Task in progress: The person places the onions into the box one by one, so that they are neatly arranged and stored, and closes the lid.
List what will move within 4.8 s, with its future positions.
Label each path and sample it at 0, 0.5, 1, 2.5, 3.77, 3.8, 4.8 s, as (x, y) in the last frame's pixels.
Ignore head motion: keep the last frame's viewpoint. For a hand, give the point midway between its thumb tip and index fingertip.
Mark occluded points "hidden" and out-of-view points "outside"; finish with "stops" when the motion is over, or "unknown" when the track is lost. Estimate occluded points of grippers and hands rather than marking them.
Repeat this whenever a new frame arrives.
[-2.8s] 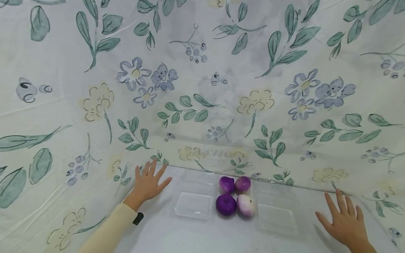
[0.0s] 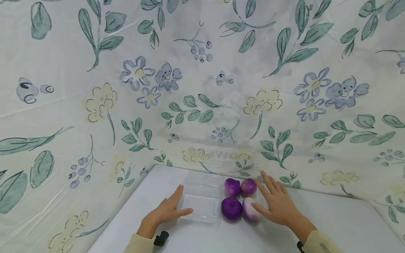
large dark purple onion: (232, 208) (232, 208) (232, 208) (230, 210) (227, 200) (226, 200) (210, 192)
right hand: (242, 189) (232, 190) (221, 193) (213, 212) (211, 200) (210, 200) (194, 192)

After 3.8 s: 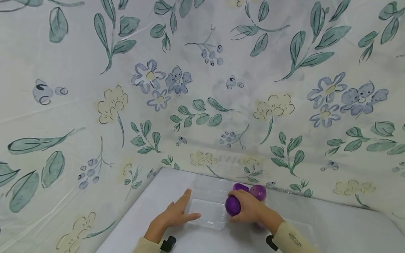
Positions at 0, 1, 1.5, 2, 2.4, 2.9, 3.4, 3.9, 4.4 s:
large dark purple onion: (235, 206) (218, 197) (206, 198) (202, 200) (200, 201) stops
right hand: (218, 205) (201, 197) (189, 197) (186, 198) (186, 199) (186, 201) stops

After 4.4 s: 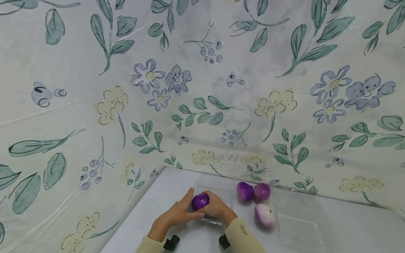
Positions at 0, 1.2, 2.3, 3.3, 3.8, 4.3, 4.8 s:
right hand: (189, 202) (189, 199) (200, 192) (217, 182) (220, 181) (224, 178) (227, 179)

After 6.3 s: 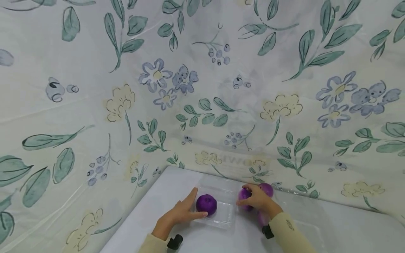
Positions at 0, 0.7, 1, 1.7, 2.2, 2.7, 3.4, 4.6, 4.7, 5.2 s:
purple onion with pointed tip: (246, 198) (245, 200) (245, 198) (246, 190) (240, 195) (236, 196) (226, 200) (222, 204) stops
right hand: (229, 194) (229, 200) (230, 198) (230, 190) (224, 193) (219, 194) (211, 198) (207, 205) stops

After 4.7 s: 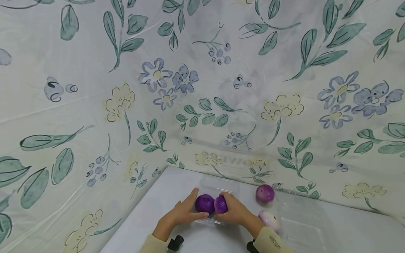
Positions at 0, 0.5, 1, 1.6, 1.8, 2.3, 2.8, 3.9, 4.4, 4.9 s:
right hand: (207, 205) (206, 206) (210, 203) (207, 201) (208, 201) (206, 202) (211, 198) (224, 184) (226, 185) (226, 187)

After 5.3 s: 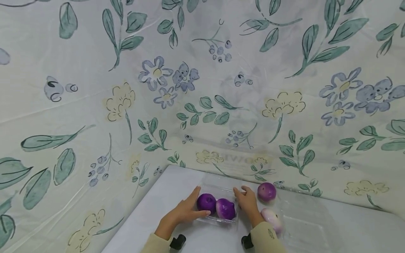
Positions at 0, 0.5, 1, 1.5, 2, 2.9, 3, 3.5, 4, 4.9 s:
right hand: (228, 186) (228, 186) (228, 187) (227, 188) (228, 192) (228, 196) (228, 198) (226, 201) stops

